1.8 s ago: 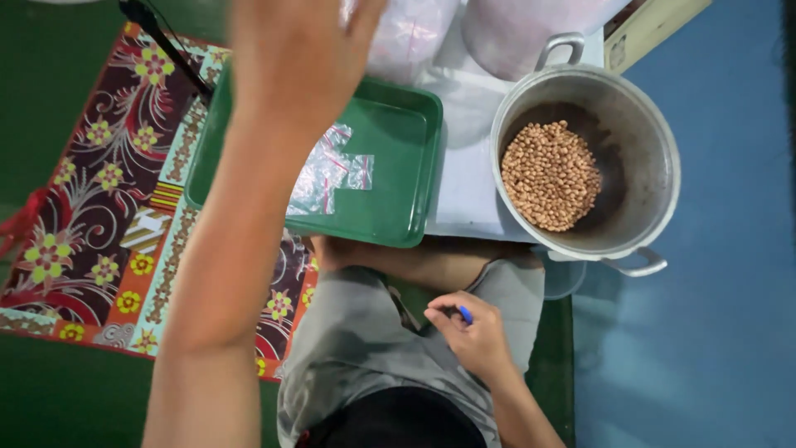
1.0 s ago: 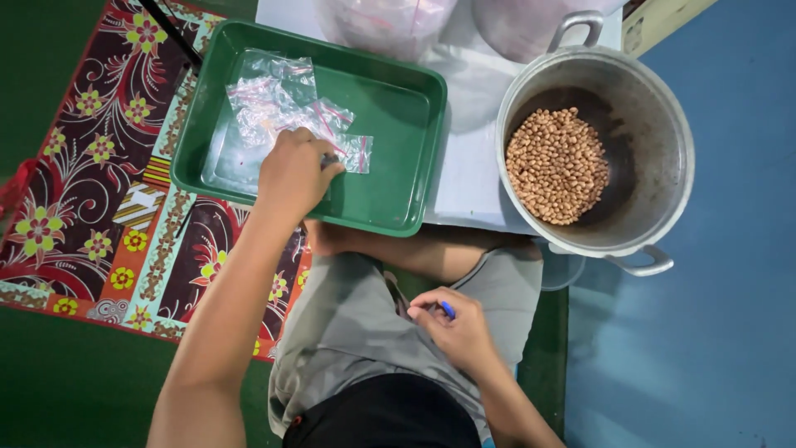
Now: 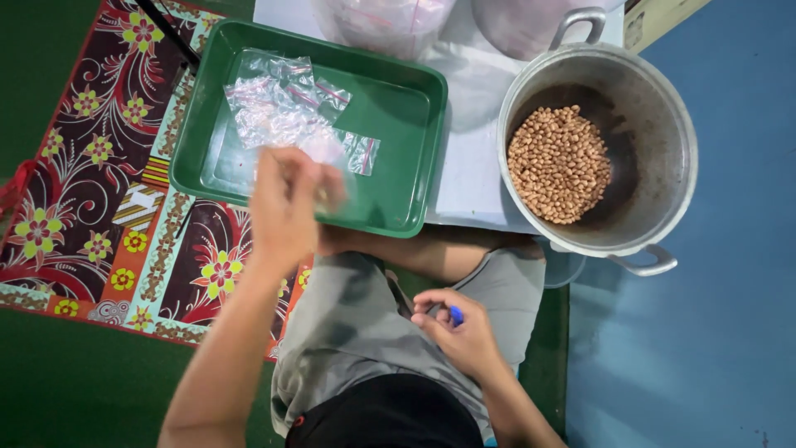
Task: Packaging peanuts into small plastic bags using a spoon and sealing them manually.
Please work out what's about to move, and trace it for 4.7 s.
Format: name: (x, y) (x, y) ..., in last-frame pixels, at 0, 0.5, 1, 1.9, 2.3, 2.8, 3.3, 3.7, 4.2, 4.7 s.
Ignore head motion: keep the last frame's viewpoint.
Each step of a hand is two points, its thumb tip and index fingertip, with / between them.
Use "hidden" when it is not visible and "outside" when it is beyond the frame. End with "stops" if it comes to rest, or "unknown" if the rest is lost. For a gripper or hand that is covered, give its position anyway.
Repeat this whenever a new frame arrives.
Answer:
blue plastic spoon: (456, 316) (461, 324) (466, 304) (465, 325) (474, 313) (483, 328) (609, 210) (586, 198) (599, 201) (613, 204)
small clear zip bag: (326, 154) (420, 290) (414, 280) (416, 288) (416, 288) (408, 302) (412, 285) (409, 272) (412, 275) (406, 262)
left hand: (315, 176)/(313, 170) (405, 294)/(409, 261) (402, 296)/(406, 287) (414, 301)/(405, 305) (402, 313)/(405, 308) (386, 329)/(390, 328) (396, 300)/(400, 288) (386, 288)/(393, 271) (393, 295)/(397, 272) (384, 284)/(386, 259)
right hand: (419, 321)/(419, 301) (445, 296)/(445, 289) (426, 304)/(433, 301) (422, 303)/(427, 298) (427, 310)/(430, 307) (470, 300)/(460, 297) (625, 246)/(633, 227) (593, 229)/(599, 210) (612, 239)/(617, 222) (628, 247)/(634, 229)

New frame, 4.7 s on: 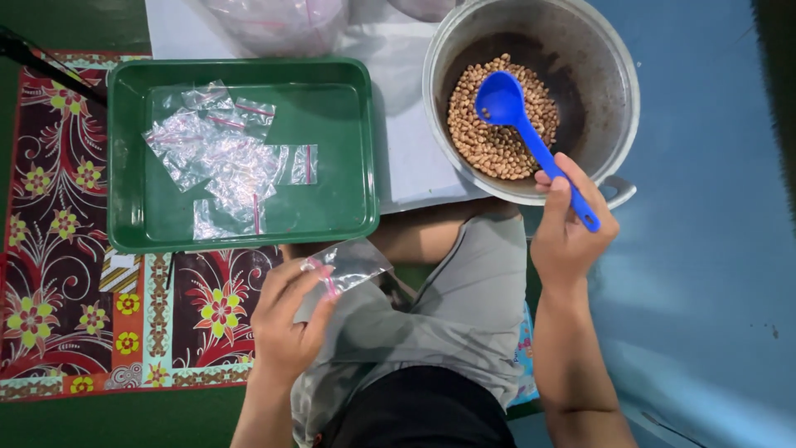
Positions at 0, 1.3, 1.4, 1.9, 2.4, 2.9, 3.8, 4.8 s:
blue plastic spoon: (532, 143) (475, 280) (451, 289) (445, 336) (446, 331) (429, 326) (445, 313) (429, 294)
small clear zip bag: (350, 265) (338, 274) (385, 301) (399, 339) (396, 342) (385, 333) (369, 316) hidden
left hand: (334, 293)/(326, 270) (327, 276)/(316, 276) (360, 302)/(350, 297) (392, 351)/(388, 342) (384, 344)/(388, 340) (376, 348)/(375, 327) (358, 319)/(359, 312) (208, 136)/(198, 115)
right hand: (558, 182)/(560, 161) (511, 296)/(476, 289) (433, 297)/(419, 280) (411, 345)/(407, 336) (407, 337)/(406, 330) (400, 339)/(395, 333) (387, 332)/(382, 314) (408, 309)/(405, 298)

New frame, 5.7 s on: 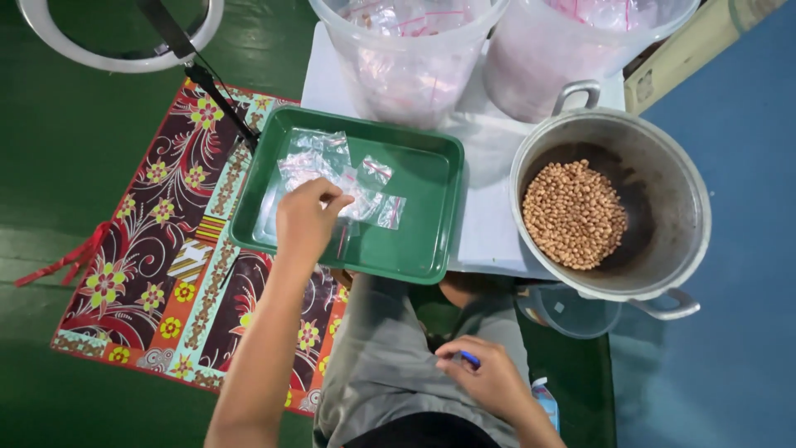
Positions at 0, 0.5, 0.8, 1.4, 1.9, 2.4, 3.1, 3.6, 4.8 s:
blue plastic spoon: (470, 358) (477, 369) (482, 367) (499, 346) (488, 380) (494, 374) (587, 376) (637, 257) (626, 250)
small clear zip bag: (356, 200) (438, 326) (434, 351) (451, 350) (446, 344) (453, 339) (465, 345) (437, 322) (438, 334)
left hand: (348, 204)/(336, 202) (424, 316)/(423, 305) (434, 345)/(436, 337) (439, 349)/(445, 342) (446, 357)/(445, 355) (448, 358)/(445, 352) (439, 361)/(451, 347) (417, 334)/(419, 322) (424, 344)/(425, 335)
right hand: (442, 367)/(442, 360) (456, 346)/(456, 318) (457, 349)/(462, 328) (464, 351)/(473, 345) (450, 358)/(453, 350) (459, 355)/(461, 349) (612, 369)/(590, 352) (639, 291)/(650, 272) (640, 283)/(647, 266)

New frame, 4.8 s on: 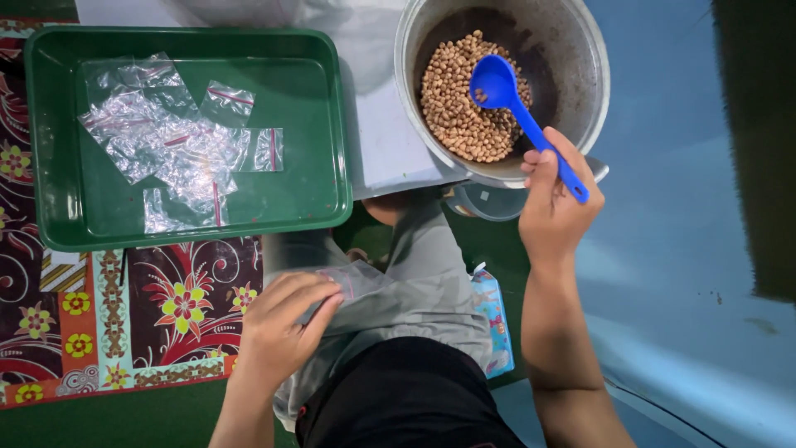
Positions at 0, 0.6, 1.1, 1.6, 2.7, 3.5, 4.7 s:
blue plastic spoon: (525, 122) (528, 121) (474, 150) (332, 232) (415, 266) (436, 241) (413, 277)
small clear zip bag: (351, 283) (344, 271) (282, 208) (259, 210) (365, 277) (322, 236) hidden
small clear zip bag: (260, 149) (260, 149) (260, 149) (260, 149) (260, 149) (260, 149) (243, 141)
left hand: (338, 298)/(336, 289) (327, 291)/(322, 281) (276, 229)/(261, 225) (283, 204)/(254, 211) (362, 282)/(358, 259) (298, 249)/(293, 235) (248, 154)/(229, 151)
right hand: (544, 156)/(549, 134) (550, 157)/(552, 136) (535, 185)/(523, 160) (379, 279)/(362, 258) (382, 274)/(376, 269) (393, 261)/(396, 232) (366, 289)/(359, 284)

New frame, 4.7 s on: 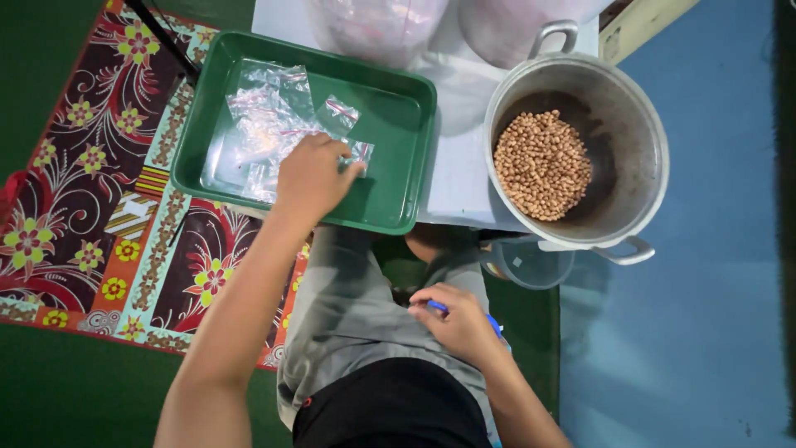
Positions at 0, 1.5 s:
small clear zip bag: (357, 157) (426, 294)
left hand: (357, 167)/(344, 160) (421, 312)/(417, 314)
right hand: (414, 312)/(411, 305) (438, 315)/(435, 311)

